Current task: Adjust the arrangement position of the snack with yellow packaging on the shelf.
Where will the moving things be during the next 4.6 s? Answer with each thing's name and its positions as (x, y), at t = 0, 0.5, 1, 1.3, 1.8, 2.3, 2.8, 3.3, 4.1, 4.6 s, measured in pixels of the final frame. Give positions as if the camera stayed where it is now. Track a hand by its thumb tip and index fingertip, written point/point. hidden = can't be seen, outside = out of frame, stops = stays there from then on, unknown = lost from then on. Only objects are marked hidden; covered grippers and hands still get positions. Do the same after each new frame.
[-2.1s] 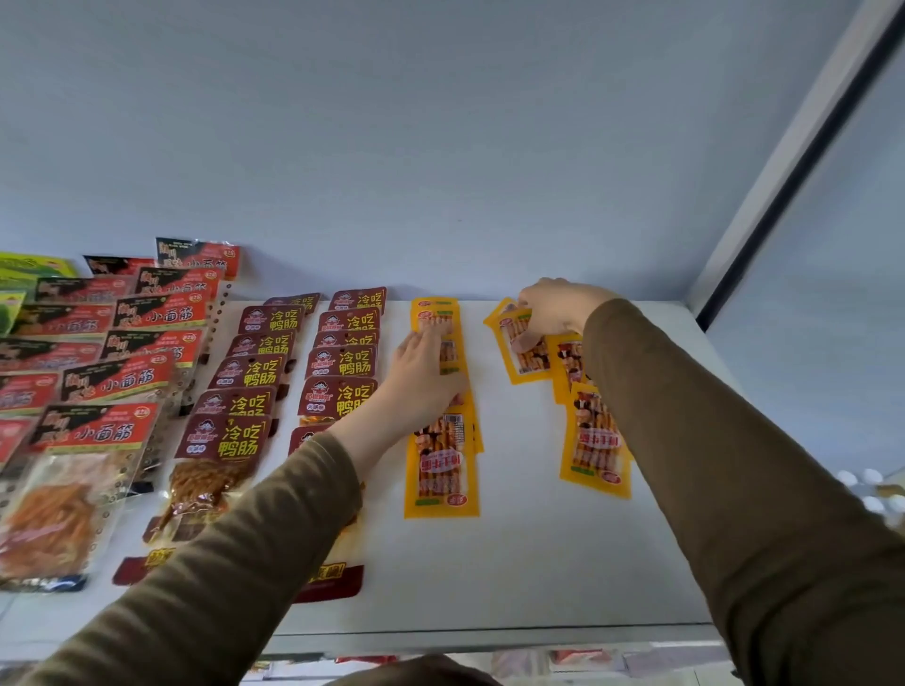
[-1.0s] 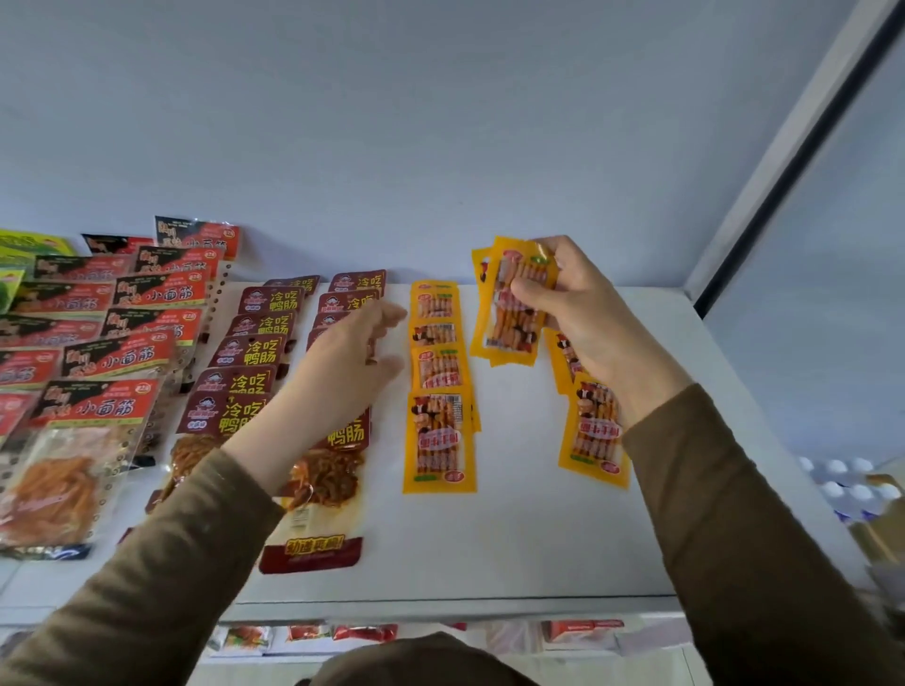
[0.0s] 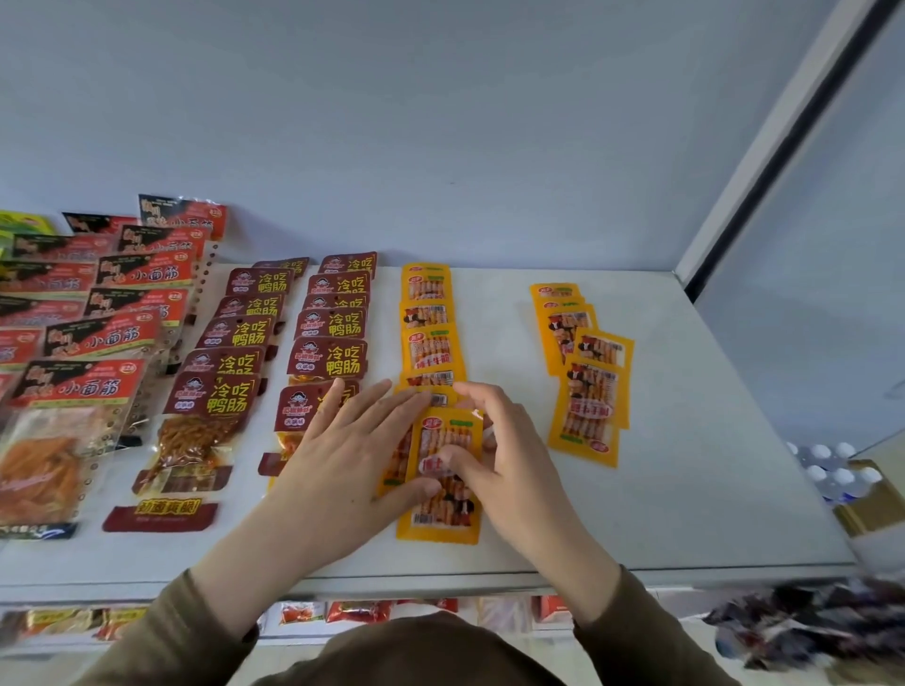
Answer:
yellow snack packet: (444, 475) (444, 488) (450, 482) (458, 479) (472, 476) (508, 492) (512, 511) (491, 503) (587, 441) (555, 441)
yellow snack packet: (407, 447) (414, 433) (412, 426) (411, 427) (421, 424) (424, 429) (446, 441) (425, 458) stops
left hand: (444, 473)/(432, 387) (453, 481)/(428, 375) (449, 481)/(431, 382) (442, 489)/(423, 384) (467, 489)/(448, 396) (436, 420)/(393, 350) (422, 423)/(397, 368) (417, 397)/(393, 363) (535, 375)/(536, 329) (585, 314)/(579, 289)
right hand: (437, 443)/(454, 382) (440, 444)/(439, 402) (450, 437)/(444, 404) (459, 435)/(451, 401) (475, 427)/(465, 391) (491, 399)/(472, 404) (481, 405)/(476, 413) (448, 396)/(454, 367) (597, 389)/(596, 370) (561, 380)/(583, 336)

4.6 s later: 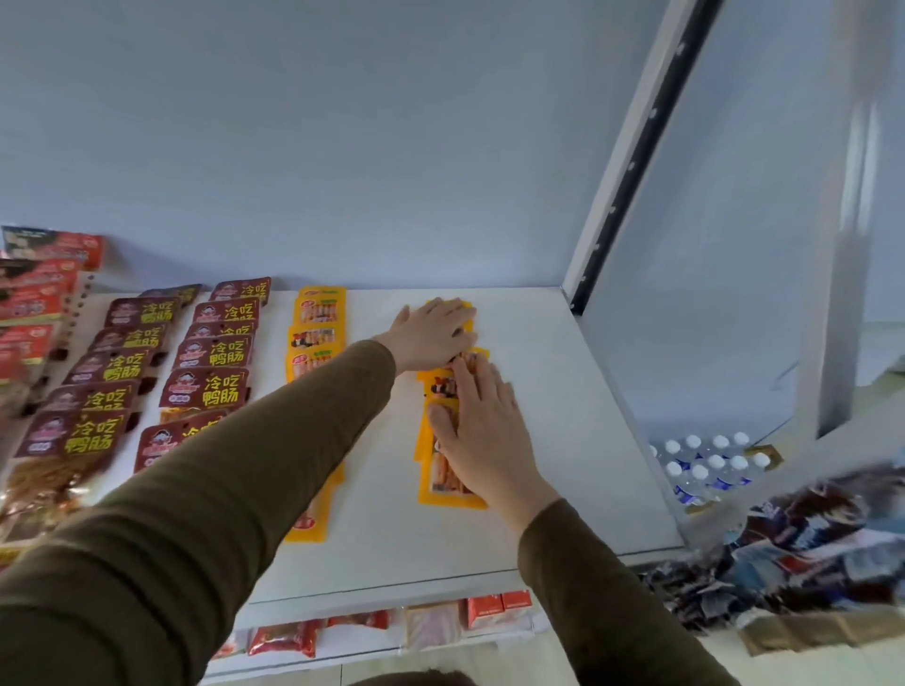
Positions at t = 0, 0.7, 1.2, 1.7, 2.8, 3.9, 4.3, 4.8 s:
yellow snack packet: (452, 453) (404, 458) (391, 456) (390, 461) (397, 466) (405, 472) stops
overlapping bunch of yellow snack packets: (448, 379) (397, 359) (389, 358) (391, 359) stops
left hand: (469, 331)/(468, 307) (384, 327)/(403, 306) (390, 336)/(388, 314) (399, 314)/(398, 309) (384, 454)/(365, 390) (368, 323)/(362, 306) (319, 301)/(327, 263) (286, 470)/(292, 393)
right hand: (437, 396)/(462, 353) (384, 397)/(401, 352) (372, 394)/(400, 352) (374, 397)/(404, 355) (411, 434)/(426, 385) (419, 301)/(411, 291) (432, 298)/(431, 278) (353, 396)/(359, 403)

